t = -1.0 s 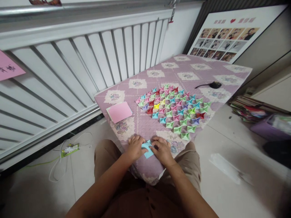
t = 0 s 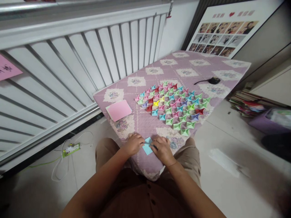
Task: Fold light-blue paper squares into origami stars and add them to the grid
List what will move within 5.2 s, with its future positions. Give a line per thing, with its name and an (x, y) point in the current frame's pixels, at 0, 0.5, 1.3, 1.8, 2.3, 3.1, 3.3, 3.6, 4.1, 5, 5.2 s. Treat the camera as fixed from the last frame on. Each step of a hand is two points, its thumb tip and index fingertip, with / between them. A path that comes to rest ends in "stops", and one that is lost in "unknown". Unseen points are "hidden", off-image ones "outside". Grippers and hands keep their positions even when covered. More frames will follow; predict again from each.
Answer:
left hand: (144, 144)/(144, 145) (142, 145)/(143, 146) (142, 146)/(143, 146) (143, 147)/(146, 146) (143, 149)/(148, 147) (136, 145)/(139, 141) (142, 150)/(145, 146) (145, 155)/(150, 149) (146, 159)/(151, 151) stops
right hand: (150, 145)/(151, 145) (152, 148)/(152, 149) (153, 150)/(149, 148) (154, 150)/(150, 148) (157, 150)/(153, 146) (150, 153)/(146, 147) (149, 153)/(146, 148) (154, 154)/(150, 149) (154, 146)/(154, 141) (154, 142)/(153, 144) (154, 143)/(153, 143)

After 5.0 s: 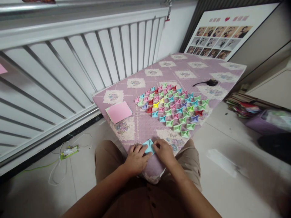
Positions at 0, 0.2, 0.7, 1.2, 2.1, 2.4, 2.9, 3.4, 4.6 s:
left hand: (147, 162)/(152, 153) (147, 162)/(152, 153) (147, 161)/(151, 153) (146, 161)/(149, 151) (147, 162)/(150, 153) (146, 163)/(150, 154) (145, 164)/(151, 154) (146, 155)/(148, 149) (146, 148)/(145, 146)
right hand: (155, 145)/(154, 146) (154, 145)/(154, 146) (154, 148)/(153, 149) (153, 151)/(152, 151) (155, 155)/(150, 151) (153, 158)/(148, 152) (160, 152)/(159, 151) (154, 149)/(156, 145) (153, 148)/(154, 147)

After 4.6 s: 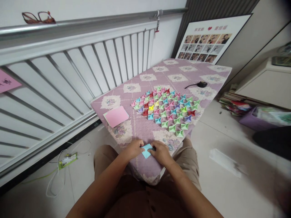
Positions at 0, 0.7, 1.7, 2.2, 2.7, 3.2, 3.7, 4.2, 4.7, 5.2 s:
left hand: (143, 149)/(143, 148) (143, 149)/(142, 149) (142, 152)/(140, 155) (141, 151)/(139, 153) (141, 151)/(139, 153) (141, 151)/(139, 152) (145, 154)/(148, 153) (144, 154)/(149, 152) (143, 152)/(147, 150) (141, 157)/(144, 153)
right hand: (150, 149)/(151, 148) (149, 149)/(148, 149) (152, 152)/(154, 154) (151, 151)/(155, 153) (151, 150)/(155, 153) (151, 150)/(155, 153) (151, 150)/(155, 152) (156, 151)/(156, 152) (149, 159)/(144, 154) (148, 159)/(145, 153)

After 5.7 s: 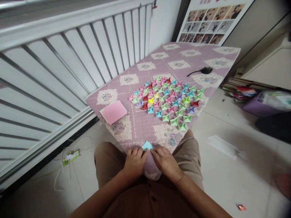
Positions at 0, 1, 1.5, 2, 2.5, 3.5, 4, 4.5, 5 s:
light-blue origami paper: (147, 146) (146, 147) (145, 147) (146, 147) (148, 147) (151, 146) (149, 135) (150, 129) (148, 129)
left hand: (144, 159)/(148, 150) (144, 158)/(147, 150) (139, 159)/(141, 151) (144, 154)/(146, 148) (145, 156)/(148, 148) (145, 150)/(148, 148) (142, 140)/(146, 140) (146, 134)/(147, 133) (145, 132)/(147, 130)
right hand: (154, 155)/(150, 150) (147, 139)/(150, 130) (148, 139)/(150, 131) (148, 140)/(150, 132) (149, 141)/(151, 132) (157, 150)/(155, 144) (148, 138)/(149, 132) (151, 131)/(151, 123) (151, 130)/(148, 130)

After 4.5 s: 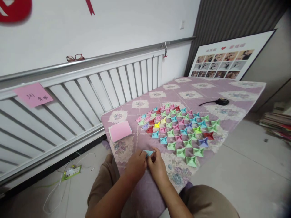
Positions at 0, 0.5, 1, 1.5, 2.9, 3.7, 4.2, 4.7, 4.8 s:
light-blue origami paper: (149, 153) (147, 153) (144, 156) (142, 167) (147, 169) (144, 164) (143, 161) stops
left hand: (145, 158)/(146, 158) (143, 156)/(145, 154) (140, 159)/(144, 155) (139, 167)/(143, 167) (148, 171)/(147, 173) (146, 167)/(145, 168) (142, 168)/(141, 164) (145, 164)/(143, 157) (146, 164)/(144, 162)
right hand: (149, 156)/(151, 147) (149, 155)/(147, 155) (144, 163)/(141, 162) (143, 173)/(143, 174) (151, 170)/(148, 174) (148, 164)/(148, 168) (147, 164)/(149, 166) (147, 163)/(150, 164) (147, 163)/(150, 162)

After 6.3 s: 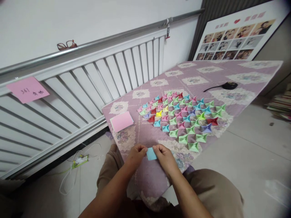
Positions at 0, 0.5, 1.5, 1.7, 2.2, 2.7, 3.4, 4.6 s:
light-blue origami paper: (151, 154) (153, 151) (150, 151) (148, 149) (149, 156) (149, 155) stops
left hand: (146, 149)/(146, 152) (151, 155)/(150, 158) (146, 154)/(146, 157) (143, 147)/(142, 151) (148, 149)/(145, 152) (151, 148)/(150, 149) (147, 159)/(150, 155) (145, 154)/(145, 156)
right hand: (153, 146)/(156, 153) (156, 144)/(158, 152) (155, 146)/(155, 151) (153, 148)/(154, 153) (161, 149)/(161, 150) (155, 156)/(150, 155) (153, 158)/(151, 156) (154, 154)/(155, 156)

